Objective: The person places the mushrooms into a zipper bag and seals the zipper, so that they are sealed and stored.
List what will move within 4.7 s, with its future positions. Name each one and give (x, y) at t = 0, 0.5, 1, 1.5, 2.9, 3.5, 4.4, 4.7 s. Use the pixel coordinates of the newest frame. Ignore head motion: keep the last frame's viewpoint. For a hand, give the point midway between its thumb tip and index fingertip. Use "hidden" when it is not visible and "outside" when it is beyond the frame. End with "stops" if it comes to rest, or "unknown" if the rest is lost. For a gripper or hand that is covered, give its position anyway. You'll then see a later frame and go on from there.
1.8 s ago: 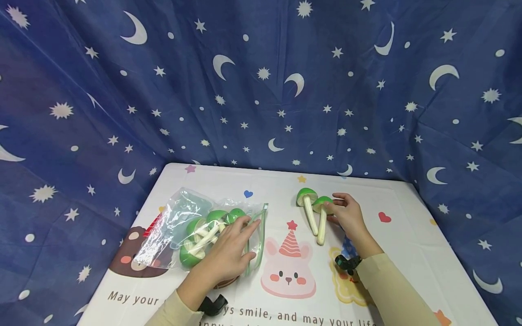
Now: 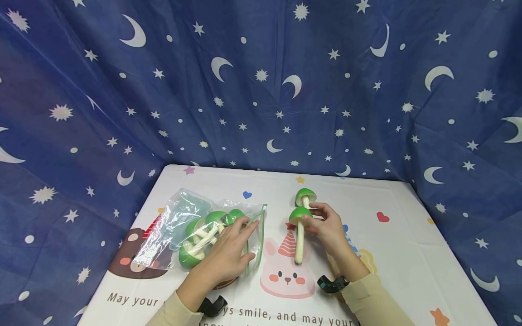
green-capped toy mushroom: (300, 230) (284, 232) (274, 233) (269, 230) (258, 232) stops
right hand: (305, 210) (289, 213) (279, 215) (279, 215) (266, 223) (262, 226) stops

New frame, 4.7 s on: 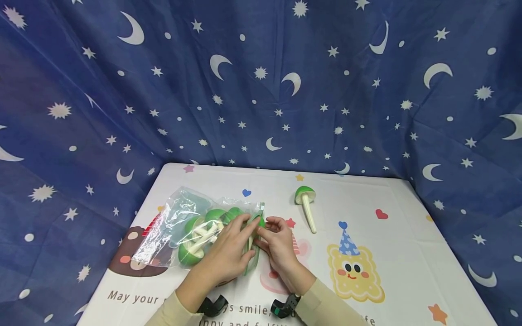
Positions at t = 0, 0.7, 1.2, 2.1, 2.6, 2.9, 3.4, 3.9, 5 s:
right hand: (260, 223) (259, 222) (260, 221) (261, 222) (261, 222) (259, 223) (256, 226) (260, 223) (282, 216)

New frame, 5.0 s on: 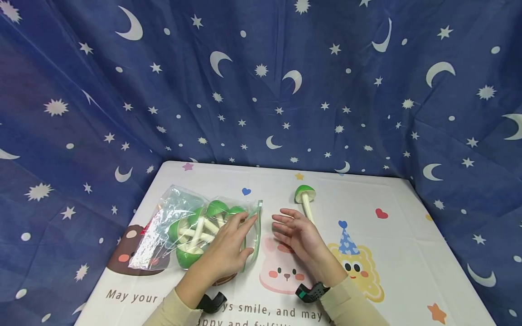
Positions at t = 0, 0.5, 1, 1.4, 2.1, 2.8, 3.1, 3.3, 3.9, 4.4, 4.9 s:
green-capped toy mushroom: (307, 204) (307, 204) (307, 204) (307, 204) (306, 204) (305, 204) (304, 204) (304, 203) (303, 206) (297, 211) (285, 215)
right hand: (282, 215) (292, 209) (303, 201) (310, 195) (311, 190) (310, 187) (307, 187) (305, 187) (304, 189) (299, 193) (289, 199)

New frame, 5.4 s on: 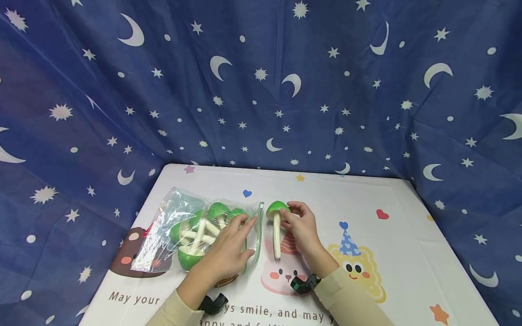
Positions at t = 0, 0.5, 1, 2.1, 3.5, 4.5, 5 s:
green-capped toy mushroom: (277, 224) (268, 227) (262, 228) (255, 229) (253, 229) stops
right hand: (283, 207) (280, 211) (274, 217) (263, 223) (259, 225) (266, 221) (266, 222)

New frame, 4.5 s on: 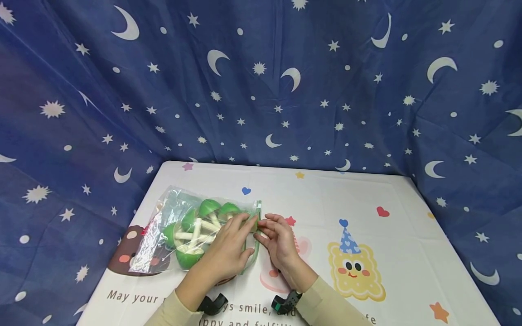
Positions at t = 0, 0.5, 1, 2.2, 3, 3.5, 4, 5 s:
left hand: (255, 232) (256, 232) (256, 232) (253, 230) (250, 227) (249, 226) (249, 225) (250, 222)
right hand: (265, 219) (265, 220) (262, 221) (260, 220) (266, 228) (260, 239) (259, 241) (252, 246)

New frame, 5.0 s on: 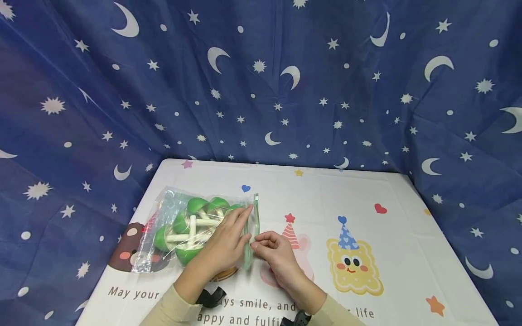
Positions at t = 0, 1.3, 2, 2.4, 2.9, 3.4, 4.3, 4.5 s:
clear zipper bag with mushrooms: (199, 231) (201, 231) (206, 234) (208, 234) (211, 235) stops
left hand: (250, 219) (250, 218) (251, 216) (249, 212) (252, 203) (260, 196) (262, 190) (264, 190)
right hand: (252, 243) (252, 247) (258, 248) (260, 250) (263, 250) (266, 250) stops

